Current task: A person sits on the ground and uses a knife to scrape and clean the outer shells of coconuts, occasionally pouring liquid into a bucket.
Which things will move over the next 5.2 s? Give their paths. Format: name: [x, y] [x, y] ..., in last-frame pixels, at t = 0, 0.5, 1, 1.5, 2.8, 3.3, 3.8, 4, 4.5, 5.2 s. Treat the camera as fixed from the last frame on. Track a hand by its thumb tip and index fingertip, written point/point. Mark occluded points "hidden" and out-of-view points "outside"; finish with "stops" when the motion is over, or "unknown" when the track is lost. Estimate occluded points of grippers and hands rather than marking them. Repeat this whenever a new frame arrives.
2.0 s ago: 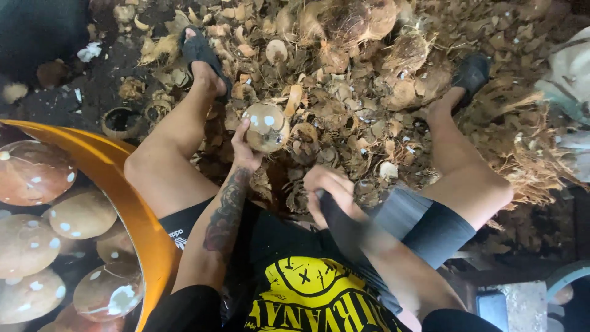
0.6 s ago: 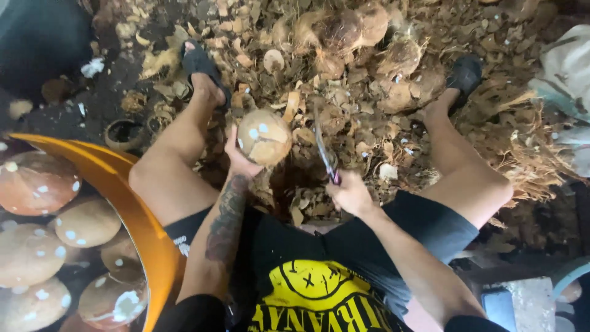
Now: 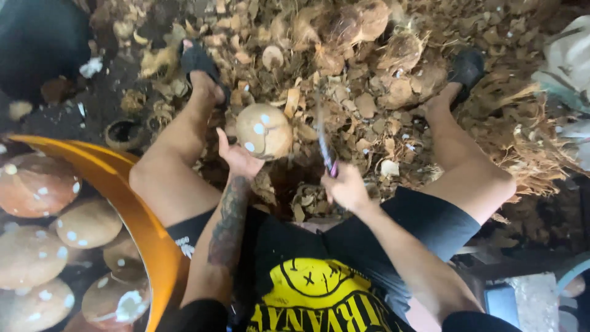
shelled coconut with white spots: [264, 132] [269, 142] [264, 136] [280, 138] [277, 132] [272, 123] [269, 128] [272, 126] [262, 121] outside
curved knife: [324, 143] [307, 167] [313, 157] [335, 129] [312, 166] [332, 158] [298, 155] [311, 151] [343, 131] [92, 220]
left hand: [222, 124]/[250, 111] [245, 118]/[259, 120] [246, 122]/[258, 121] [256, 123]/[272, 125] [255, 125]/[266, 120] [250, 114]/[261, 112] [247, 116]/[263, 115] [248, 115]/[264, 114] [232, 109]/[251, 108] outside
right hand: [324, 181]/[325, 192] [318, 195]/[320, 200] [325, 192]/[331, 197] [311, 170]/[313, 177] [305, 200]/[307, 205] [310, 231]/[314, 236] [317, 197]/[321, 202] [300, 192]/[304, 197] [322, 211]/[319, 210] [180, 287]/[164, 283]

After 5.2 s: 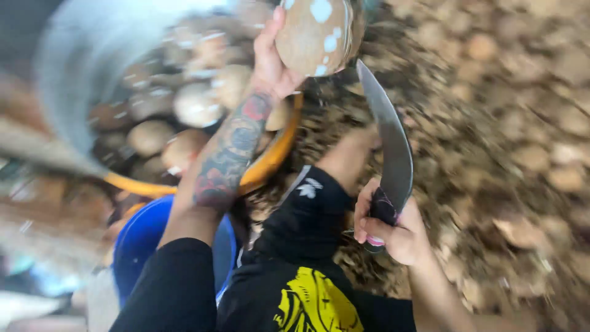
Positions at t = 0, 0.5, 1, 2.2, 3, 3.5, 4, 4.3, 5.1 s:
shelled coconut with white spots: [318, 35] [99, 128] [125, 169] [113, 181] [115, 178] [115, 181] [114, 180] [111, 184] [110, 182]
curved knife: [392, 148] [217, 158] [219, 186] [187, 194] [185, 194] [184, 195] [184, 202] [184, 206] [180, 199]
left hand: [277, 15]/[314, 4] [114, 163]/[87, 96] [130, 201]/[128, 146] [125, 206]/[124, 153] [110, 210]/[128, 148] [104, 215]/[129, 151] [94, 214]/[139, 161] [90, 209]/[136, 173] [95, 210]/[135, 167]
right hand: [364, 224]/[364, 213] [246, 214]/[238, 209] [243, 218]/[233, 214] [221, 220]/[220, 214] [226, 213]/[220, 202] [226, 213]/[222, 212] [224, 214]/[222, 213] [226, 216]/[216, 211] [221, 215]/[212, 207]

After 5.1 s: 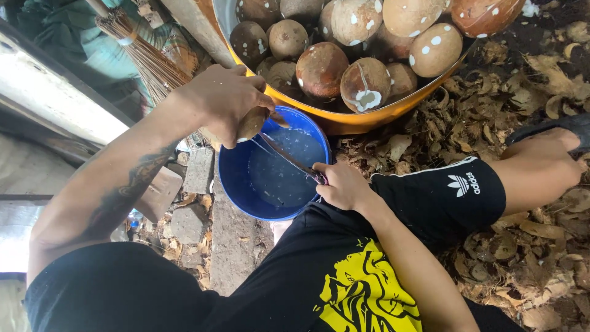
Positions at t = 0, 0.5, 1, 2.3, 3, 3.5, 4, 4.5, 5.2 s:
shelled coconut with white spots: [245, 120] [238, 121] [296, 48] [517, 281] [517, 269] [509, 266] [524, 276] [507, 266] [491, 261]
curved knife: [289, 157] [290, 159] [415, 138] [515, 328] outside outside outside outside outside
left hand: [227, 141]/[269, 112] [241, 147]/[268, 112] [280, 34]/[313, 3] [568, 271]/[535, 273] [547, 252]/[528, 262] [531, 245]/[522, 256] [541, 251]/[535, 266] [534, 247]/[526, 258] [520, 245]/[512, 256]
right hand: [321, 189]/[313, 177] [320, 187]/[317, 180] [379, 183]/[385, 178] [470, 330]/outside outside outside [475, 331]/outside outside outside

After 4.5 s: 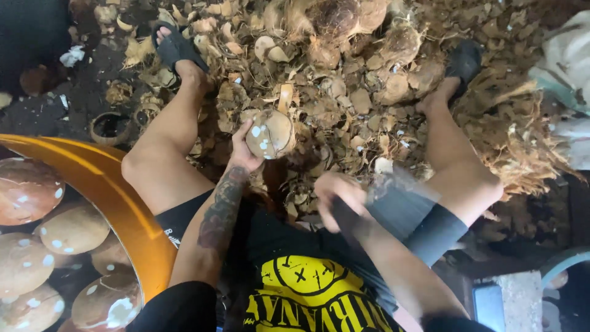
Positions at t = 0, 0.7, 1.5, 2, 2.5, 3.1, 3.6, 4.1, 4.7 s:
shelled coconut with white spots: [270, 134] [270, 139] [263, 124] [258, 128] [268, 126] [267, 129] [269, 134] [278, 132] [280, 134]
curved knife: [383, 212] [480, 193] [336, 171] [329, 146] [316, 173] [318, 151] [303, 157] [315, 143] [295, 170]
left hand: [248, 114]/[263, 116] [252, 119]/[266, 121] [242, 111]/[259, 105] [229, 112]/[257, 107] [238, 109]/[262, 107] [238, 106]/[260, 105] [249, 114]/[265, 117] [241, 114]/[266, 110] [263, 113]/[274, 117]
right hand: [321, 196]/[326, 201] [344, 205]/[351, 212] [310, 246]/[316, 240] [323, 185]/[324, 195] [310, 197]/[311, 202] [322, 185]/[325, 186] [316, 191]/[319, 191] [321, 181]/[325, 181] [321, 186]/[321, 180]

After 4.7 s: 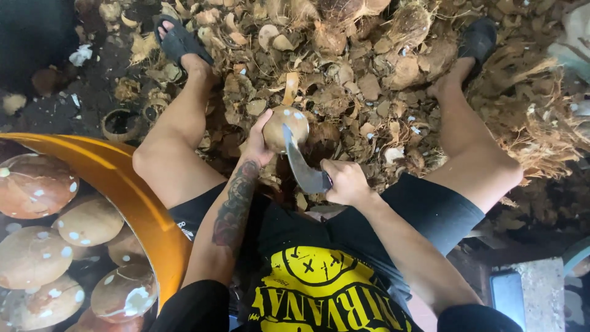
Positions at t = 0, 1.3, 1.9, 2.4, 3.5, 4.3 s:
shelled coconut with white spots: [286, 130] [282, 133] [275, 128] [282, 135] outside outside
curved knife: [302, 166] [306, 149] [324, 124] [334, 119] [214, 245] [214, 245]
left hand: [268, 109]/[280, 113] [257, 112]/[279, 118] [249, 112]/[275, 110] [264, 114]/[279, 120] outside outside
right hand: [328, 181]/[329, 175] [318, 182]/[316, 172] [324, 161]/[328, 154] [324, 152]/[340, 136] [5, 299]/outside outside

